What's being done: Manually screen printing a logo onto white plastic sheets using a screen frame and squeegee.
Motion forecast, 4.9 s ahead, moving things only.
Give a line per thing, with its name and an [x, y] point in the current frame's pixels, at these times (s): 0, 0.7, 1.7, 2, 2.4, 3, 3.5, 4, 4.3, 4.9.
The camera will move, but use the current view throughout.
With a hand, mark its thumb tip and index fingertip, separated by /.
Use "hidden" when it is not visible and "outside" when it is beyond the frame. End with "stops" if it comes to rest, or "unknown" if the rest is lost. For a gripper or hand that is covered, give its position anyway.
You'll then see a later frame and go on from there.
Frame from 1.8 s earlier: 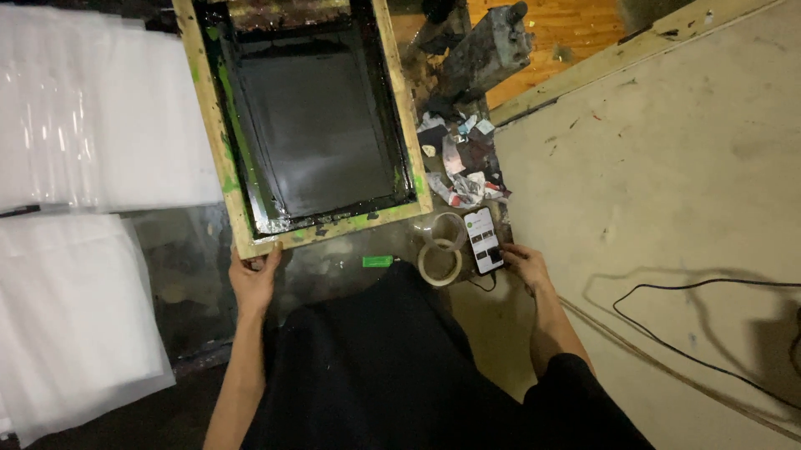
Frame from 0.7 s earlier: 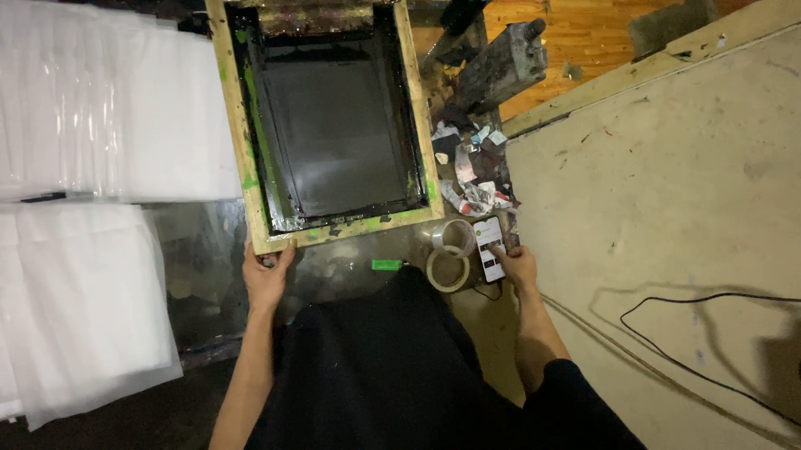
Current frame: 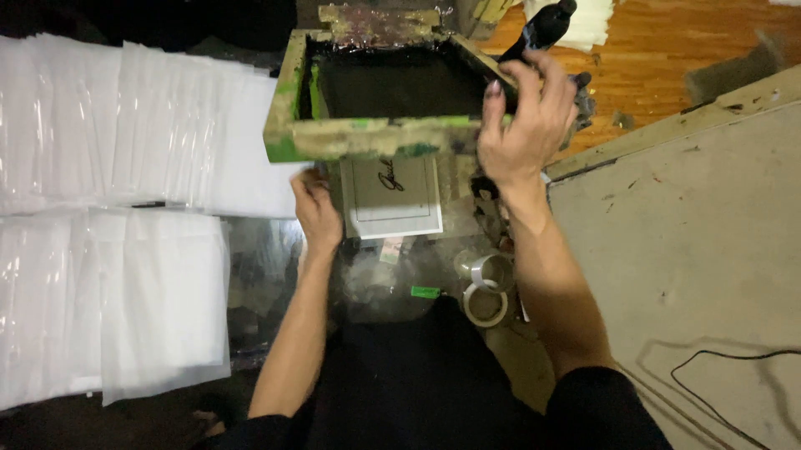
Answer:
wooden screen printing frame: [390, 90] [401, 58] [398, 42] [395, 45] [389, 38] [385, 49] [384, 151] stops
white plastic sheet: [392, 190] [383, 171] [120, 272] [121, 274] [121, 274] hidden hidden hidden hidden hidden
white plastic sheet: hidden hidden [263, 152] [264, 140] [355, 164] [389, 168] hidden hidden hidden hidden
left hand: [317, 192]/[306, 180] [345, 229]/[343, 234] [138, 306]/[99, 325] [290, 182]/[271, 156] [372, 191]/[356, 173] [411, 201]/[392, 176] [347, 264]/[331, 250] stops
right hand: [493, 87]/[504, 68] [505, 26]/[502, 28] outside/[510, 1] [501, 0]/[509, 7] outside/[506, 6] [485, 7]/[491, 4] [557, 242]/[565, 238] [537, 268]/[546, 260] stops

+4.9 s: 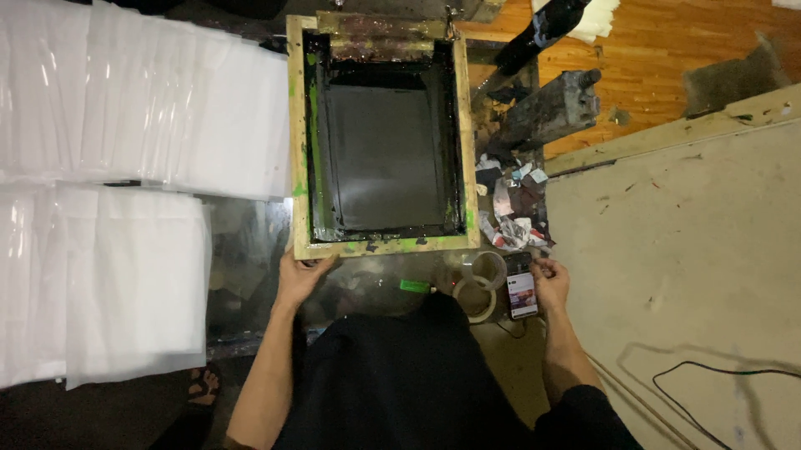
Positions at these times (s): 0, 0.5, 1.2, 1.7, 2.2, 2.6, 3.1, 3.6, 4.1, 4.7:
wooden screen printing frame: [383, 138] [383, 135] [383, 134] [383, 134] [395, 91] [393, 64] [396, 49] [395, 37] [405, 38] [387, 28]
white plastic sheet: hidden hidden hidden hidden [384, 193] [383, 174] [379, 168] [325, 175] [374, 173] [376, 158]
left hand: [339, 257]/[322, 244] [341, 258]/[322, 244] [342, 256]/[323, 243] [340, 255]/[321, 241] [336, 182]/[332, 169] [361, 200]/[351, 172] [323, 125]/[320, 121] [287, 149]/[296, 179] [326, 146]/[322, 142] [359, 163]/[343, 134]
right hand: [531, 267]/[537, 261] [531, 266]/[536, 261] [531, 268]/[536, 263] [545, 261]/[546, 260] [529, 124]/[539, 112] [531, 69]/[532, 57] [531, 43]/[531, 38] [540, 11]/[541, 8] [539, 13]/[543, 17] [528, 1]/[534, 4]

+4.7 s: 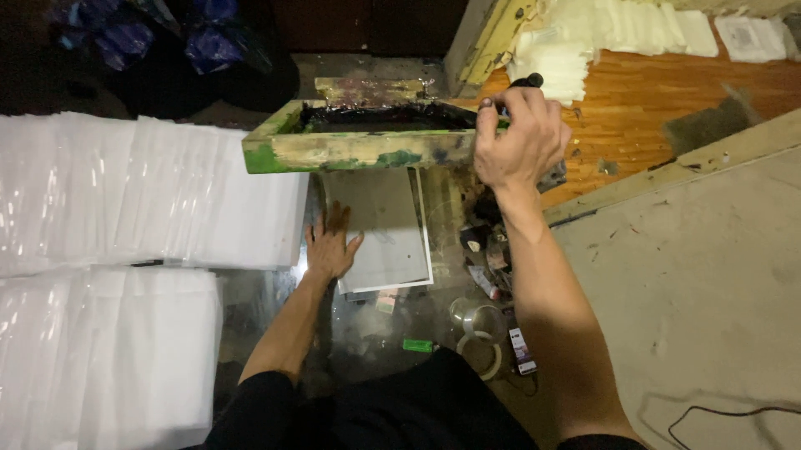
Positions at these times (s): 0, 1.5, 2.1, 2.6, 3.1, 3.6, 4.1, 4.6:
wooden screen printing frame: [376, 130] [379, 135] [384, 222] [382, 226] [377, 210] [383, 216] [380, 220] [381, 134]
ink-stained wooden squeegee: [369, 91] [369, 91] [373, 128] [378, 139] [404, 255] [383, 179] [369, 117] [367, 116]
left hand: [362, 234]/[347, 209] [361, 228]/[340, 207] [341, 324]/[324, 308] [339, 320]/[323, 303] [339, 316]/[319, 317] [336, 322]/[315, 314] [340, 316]/[323, 303] [332, 227]/[320, 215]
right hand: [484, 103]/[491, 103] [486, 116]/[493, 116] [374, 148]/[375, 97] [380, 156]/[376, 127] [401, 276]/[397, 247] [383, 200]/[377, 172] [365, 146]/[362, 104] [436, 132]/[437, 116]

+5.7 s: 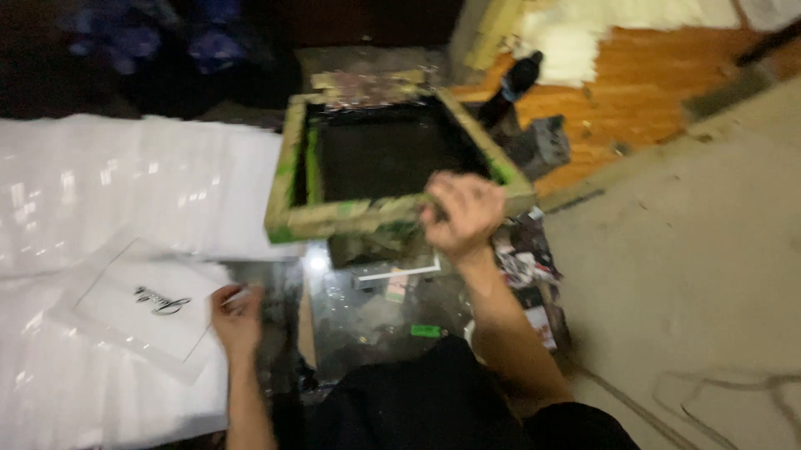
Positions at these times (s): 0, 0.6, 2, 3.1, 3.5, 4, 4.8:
wooden screen printing frame: [388, 156] [379, 200] [379, 197] [382, 149] [376, 124] stops
white plastic sheet: [148, 300] [143, 324] hidden hidden hidden hidden hidden
white plastic sheet: hidden hidden hidden [245, 191] [250, 188] [277, 209] [382, 217]
left hand: [257, 293]/[233, 294] [351, 304]/[335, 305] [350, 305]/[333, 302] [335, 239]/[326, 225] [280, 229]/[263, 201] [319, 236]/[307, 218] [409, 252]/[393, 228]
right hand: [423, 202]/[428, 191] [536, 298]/[543, 290] [542, 301]/[548, 289] [490, 159]/[498, 148] [479, 103]/[482, 97] [476, 101]/[480, 96] [471, 104]/[474, 99]

